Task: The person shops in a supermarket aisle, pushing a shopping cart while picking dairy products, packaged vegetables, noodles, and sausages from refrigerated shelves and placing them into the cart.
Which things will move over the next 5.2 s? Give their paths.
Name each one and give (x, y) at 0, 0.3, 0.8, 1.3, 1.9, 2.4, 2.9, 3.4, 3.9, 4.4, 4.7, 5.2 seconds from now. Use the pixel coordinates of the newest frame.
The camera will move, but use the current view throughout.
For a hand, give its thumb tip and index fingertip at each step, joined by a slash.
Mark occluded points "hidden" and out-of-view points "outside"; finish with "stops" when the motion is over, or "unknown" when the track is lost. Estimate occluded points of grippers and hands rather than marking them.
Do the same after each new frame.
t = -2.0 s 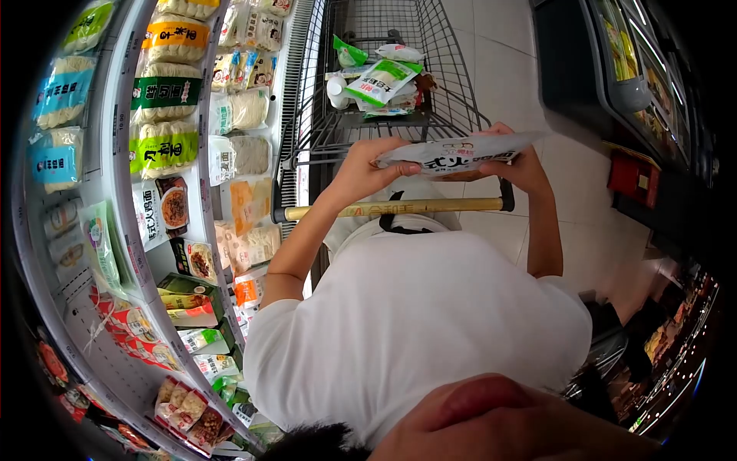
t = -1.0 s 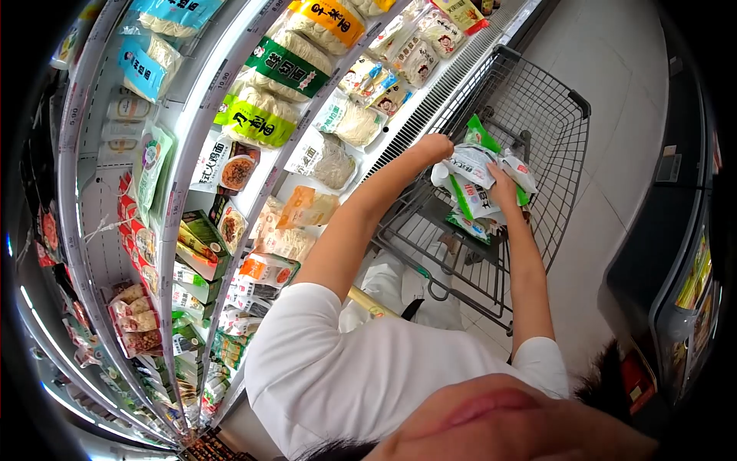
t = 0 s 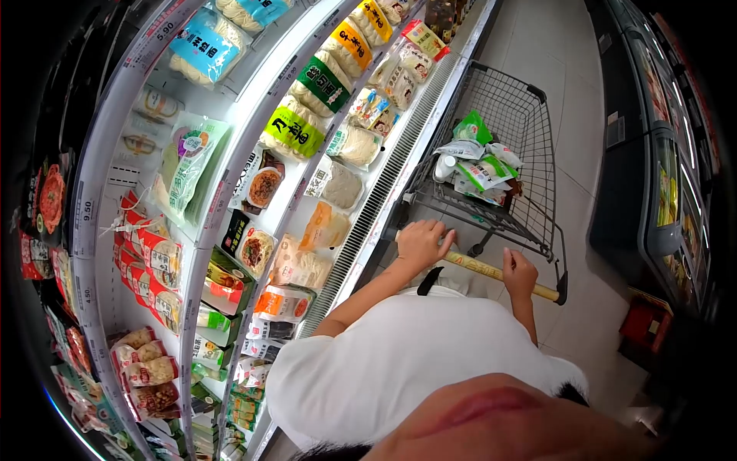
wire shopping cart with yellow handle: (489, 171) (497, 157) (517, 118) (535, 87) (535, 73) (545, 70) stops
left hand: (452, 232)/(439, 237) (470, 202)/(455, 207) (503, 133)/(491, 139) (527, 88)/(518, 93) (538, 71)/(529, 74) (495, 36)/(492, 24) outside outside outside outside outside outside
right hand: (507, 251)/(508, 257) (525, 222)/(527, 233) (553, 159)/(554, 170) (570, 113)/(572, 126) (574, 93)/(576, 104) (548, 47)/(544, 46) outside outside outside outside outside (546, 4)/(541, 2)

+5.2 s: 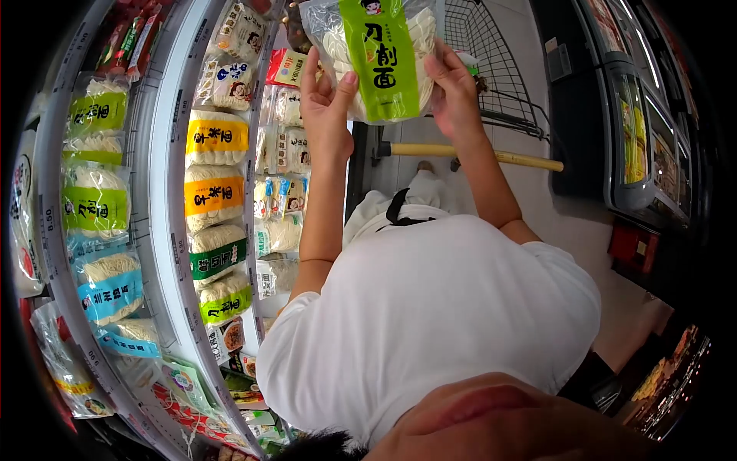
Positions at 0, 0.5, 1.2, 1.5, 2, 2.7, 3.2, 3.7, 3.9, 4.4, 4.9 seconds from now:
clear noodle bag with lime-green label: (378, 55) (486, 39) (492, 56) (488, 65) (453, 69) (465, 68) stops
red ham sausage with green label: (131, 41) (131, 41) (131, 41) (131, 41) (131, 41) (131, 41) (131, 41) (133, 37) (134, 40) (190, 10) outside
left hand: (354, 74)/(317, 52) (480, 38)/(453, 17) (506, 48)/(545, 71) (481, 52)/(511, 64) (407, 71)/(415, 65) (401, 86)/(406, 80) (289, 66)/(286, 61) (134, 48)/(109, 69) (144, 46)/(112, 70) (186, 36)/(140, 52) outside
right hand: (431, 57)/(423, 38) (540, 54)/(530, 40) (548, 40)/(556, 24) (521, 38)/(513, 35) (471, 66)/(471, 64) (473, 94)/(474, 92) (341, 22)/(334, 14) (142, 12)/outside (135, 16)/(141, 10) outside outside

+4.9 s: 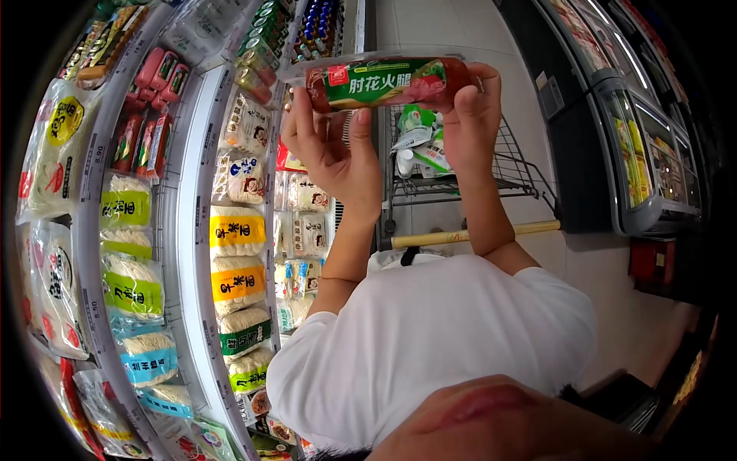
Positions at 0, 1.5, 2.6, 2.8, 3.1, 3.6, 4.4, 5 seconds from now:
wire shopping cart with yellow handle: (443, 156) (443, 156) (443, 156) (443, 156) (443, 156) (450, 153) (458, 167) (495, 195)
red ham sausage with green label: (386, 83) (287, 135) (425, 131) (453, 156) (443, 171) (437, 168) (511, 269) (511, 269)
left hand: (363, 110)/(296, 88) (239, 203)/(215, 198) (366, 153)/(355, 139) (390, 160)/(378, 148) (398, 177)/(385, 167) (406, 206)/(394, 198) (412, 233)/(405, 224) (478, 282)/(467, 278)
right hand: (466, 90)/(463, 65) (336, 102)/(333, 98) (434, 122)/(439, 112) (454, 143)/(462, 134) (453, 164)/(455, 157) (460, 164)/(456, 149) (533, 220)/(535, 225) (574, 243)/(574, 243)

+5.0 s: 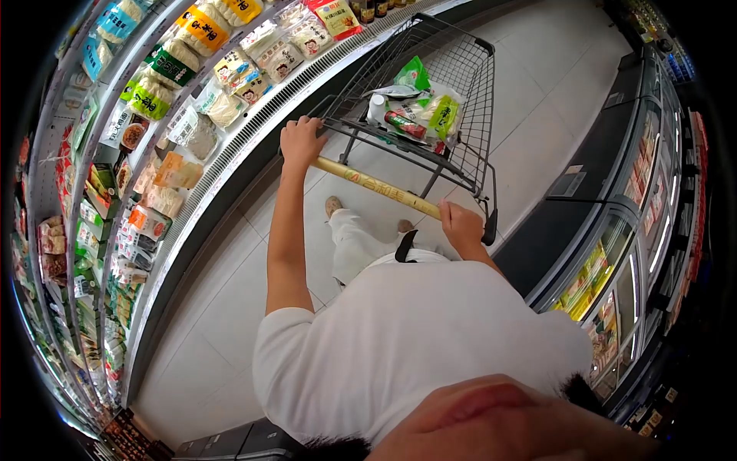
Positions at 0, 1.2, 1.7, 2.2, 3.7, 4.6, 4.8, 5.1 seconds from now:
wire shopping cart with yellow handle: (417, 115) (396, 195) (397, 206) (415, 189) (370, 135) (391, 109) (389, 130) (393, 141)
left hand: (324, 139)/(320, 126) (366, 299)/(347, 296) (408, 319)/(393, 322) (464, 272)/(456, 277) (467, 67)/(455, 78) (460, 15)/(446, 23) (481, 32)/(466, 43) (512, 90)/(506, 101)
right hand: (443, 201)/(446, 212) (486, 267)/(494, 269) (506, 241)/(518, 238) (498, 145)/(502, 142) (414, 3)/(413, 6) outside (456, 20)/(447, 20) (436, 19)/(441, 17)

